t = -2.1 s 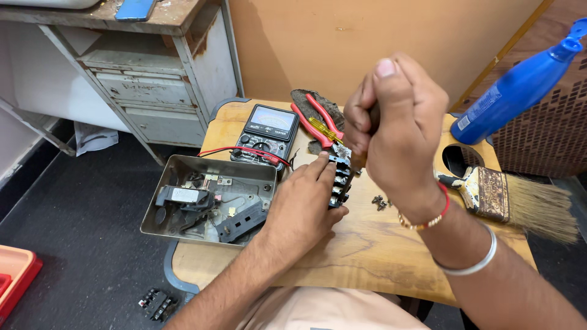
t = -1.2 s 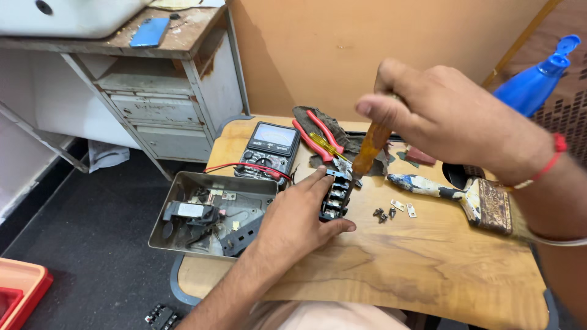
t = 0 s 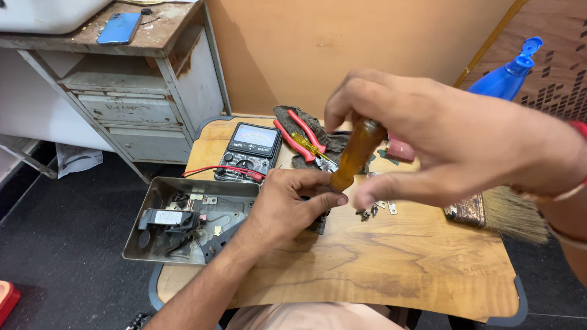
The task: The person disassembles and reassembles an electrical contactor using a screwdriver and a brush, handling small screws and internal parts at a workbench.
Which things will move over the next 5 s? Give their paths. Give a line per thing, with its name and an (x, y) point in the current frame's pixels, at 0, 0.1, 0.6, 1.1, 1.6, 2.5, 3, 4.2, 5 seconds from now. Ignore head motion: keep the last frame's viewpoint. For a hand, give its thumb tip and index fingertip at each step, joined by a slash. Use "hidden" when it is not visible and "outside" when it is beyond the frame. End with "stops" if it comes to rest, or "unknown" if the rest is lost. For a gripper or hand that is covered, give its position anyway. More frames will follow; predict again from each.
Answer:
amber-handled screwdriver: (354, 158) (348, 165) (344, 163) (351, 171) (355, 176) (341, 174) (338, 177) (270, 143) (285, 149)
small dark screw: hidden hidden hidden hidden hidden hidden hidden (317, 215) (360, 203)
left hand: (342, 201)/(340, 188) (344, 203)/(336, 187) (348, 200)/(339, 179) (350, 203)/(343, 178) (353, 211)/(349, 181) (355, 200)/(343, 184) (359, 204)/(352, 162) (301, 159)/(300, 153) (315, 173)/(314, 159)
right hand: (346, 178)/(337, 128) (346, 166)/(354, 126) (343, 170)/(350, 130) (353, 160)/(358, 134) (351, 169)/(353, 141) (344, 176)/(344, 131) (350, 172)/(342, 147) (339, 225)/(322, 219) (367, 209)/(364, 199)

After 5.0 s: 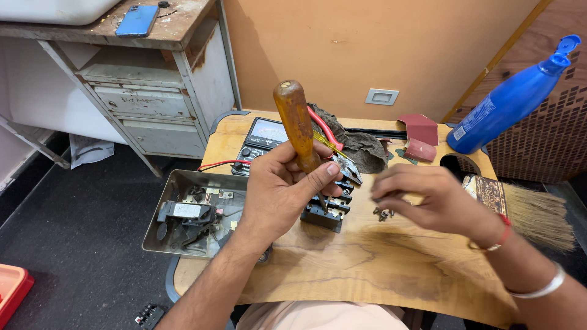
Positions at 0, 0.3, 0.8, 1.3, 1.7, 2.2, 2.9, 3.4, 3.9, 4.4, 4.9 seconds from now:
amber-handled screwdriver: (302, 142) (307, 141) (313, 145) (338, 137) (343, 129) (304, 130) (286, 136) (303, 154) (305, 162) (318, 162) (443, 157)
black and grey electrical contactor: (327, 204) (327, 204) (327, 204) (327, 204) (327, 204) (327, 204) (327, 204) (327, 204) (330, 195) (337, 183) (335, 177)
small dark screw: (375, 199) (423, 199) (398, 213) stops
left hand: (332, 167)/(331, 153) (337, 167)/(335, 151) (341, 173)/(340, 155) (366, 163)/(360, 145) (367, 153)/(363, 132) (331, 153)/(328, 131) (318, 157)/(318, 136) (319, 164)/(319, 167) (321, 170)/(320, 177) (342, 176)/(340, 176) (380, 186)/(367, 181)
right hand: (383, 205)/(379, 195) (430, 207)/(423, 194) (406, 217)/(400, 209) (424, 168)/(424, 152) (383, 142)/(385, 119) (357, 199)/(343, 191) (396, 203)/(386, 194) (364, 220)/(351, 214) (342, 214)/(337, 206) (381, 179)/(378, 170) (470, 154)/(476, 140)

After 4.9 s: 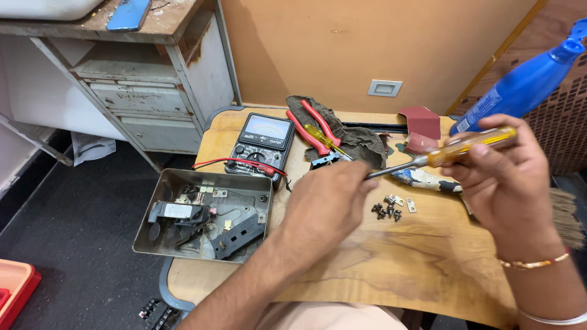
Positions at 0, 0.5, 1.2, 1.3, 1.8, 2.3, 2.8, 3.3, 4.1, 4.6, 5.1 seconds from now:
amber-handled screwdriver: (445, 154) (434, 181) (428, 201) (428, 201) (425, 205) (432, 198) (430, 196) (438, 175) (432, 178) (446, 188) (457, 177)
left hand: (377, 186)/(364, 181) (367, 191)/(361, 194) (363, 211)/(357, 189) (360, 208)/(358, 188) (357, 205)/(353, 186) (357, 206)/(350, 183) (353, 206)/(341, 173) (357, 204)/(351, 175) (358, 204)/(358, 176) (369, 215)/(377, 193) (363, 203)/(325, 147)
right hand: (474, 150)/(481, 135) (402, 195)/(398, 175) (390, 195)/(396, 203) (391, 196)/(397, 205) (392, 197)/(396, 211) (386, 202)/(389, 192) (386, 202)/(387, 189) (374, 179)/(389, 183) (376, 178)/(387, 183) (396, 192)/(415, 197) (394, 179)/(403, 179)

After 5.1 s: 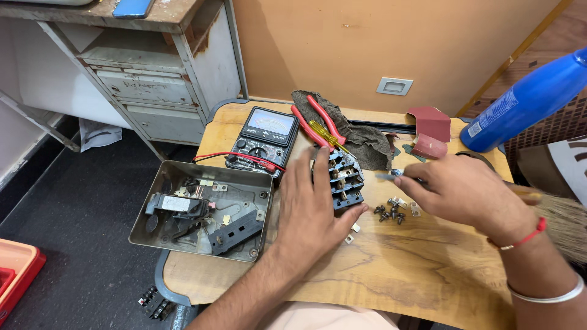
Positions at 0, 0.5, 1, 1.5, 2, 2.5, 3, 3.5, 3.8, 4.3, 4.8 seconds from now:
amber-handled screwdriver: (463, 188) (435, 179) (426, 177) (426, 178) (435, 168) (426, 181) (427, 178) (427, 184) (425, 184) (412, 180) (408, 174)
black and grey electrical contactor: (340, 181) (340, 180) (340, 181) (339, 180) (338, 183) (333, 189) (332, 192) stops
left hand: (363, 209)/(327, 150) (360, 213)/(349, 168) (359, 211)/(342, 170) (357, 210)/(342, 170) (352, 212)/(331, 150) (345, 220)/(337, 168) (342, 221)/(331, 172) (343, 221)/(334, 178) (344, 222)/(342, 184) (346, 224)/(343, 182) (349, 219)/(343, 183)
right hand: (397, 186)/(406, 186) (373, 176)/(388, 181) (372, 175)/(386, 182) (372, 169)/(388, 181) (378, 174)/(396, 176) (374, 186)/(380, 183) (368, 182)/(378, 180) (343, 194)/(376, 187) stops

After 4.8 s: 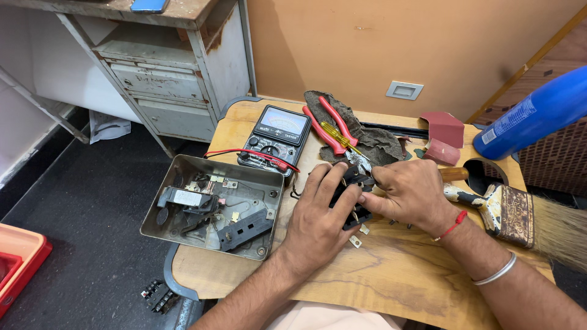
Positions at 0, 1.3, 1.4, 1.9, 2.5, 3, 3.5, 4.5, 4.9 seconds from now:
amber-handled screwdriver: (422, 178) (477, 184) (476, 184) (460, 154) (433, 117) (420, 127) (443, 172) (436, 197) (431, 191)
left hand: (360, 220)/(357, 183) (360, 221)/(352, 174) (361, 222)/(350, 174) (360, 216)/(342, 163) (363, 213)/(335, 155) (356, 213)/(332, 154) (358, 220)/(343, 165) (358, 231)/(357, 191) (362, 229)/(358, 190)
right hand: (358, 195)/(387, 191) (377, 186)/(393, 192) (376, 187)/(392, 191) (386, 186)/(385, 178) (380, 177)/(381, 165) (385, 175)/(389, 162) (374, 186)/(388, 183) (369, 199)/(385, 201) (368, 196)/(391, 197)

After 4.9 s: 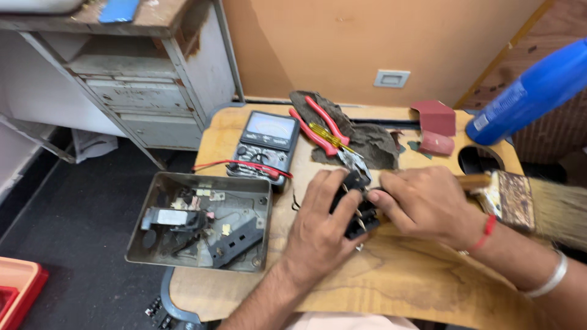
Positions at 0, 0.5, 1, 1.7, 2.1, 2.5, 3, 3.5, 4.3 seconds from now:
amber-handled screwdriver: (436, 185) (464, 180) (478, 137) (450, 127) (472, 119) (496, 146) (471, 178) (408, 183) hidden
black and grey electrical contactor: (353, 206) (355, 206) (354, 200) (350, 202) (352, 202) (353, 200) (349, 190) (343, 184) (333, 178)
left hand: (366, 230)/(359, 191) (369, 228)/(351, 175) (371, 231)/(349, 163) (368, 229)/(346, 163) (368, 225)/(350, 169) (368, 226)/(349, 165) (383, 214)/(328, 142) (298, 168)/(342, 161) (325, 185)/(293, 160)
right hand: (369, 195)/(393, 194) (386, 205)/(391, 192) (407, 185)/(377, 166) (389, 179)/(381, 171) (405, 171)/(396, 160) (421, 174)/(418, 164) (443, 172)/(426, 148) (367, 234)/(373, 151) (356, 211)/(360, 147)

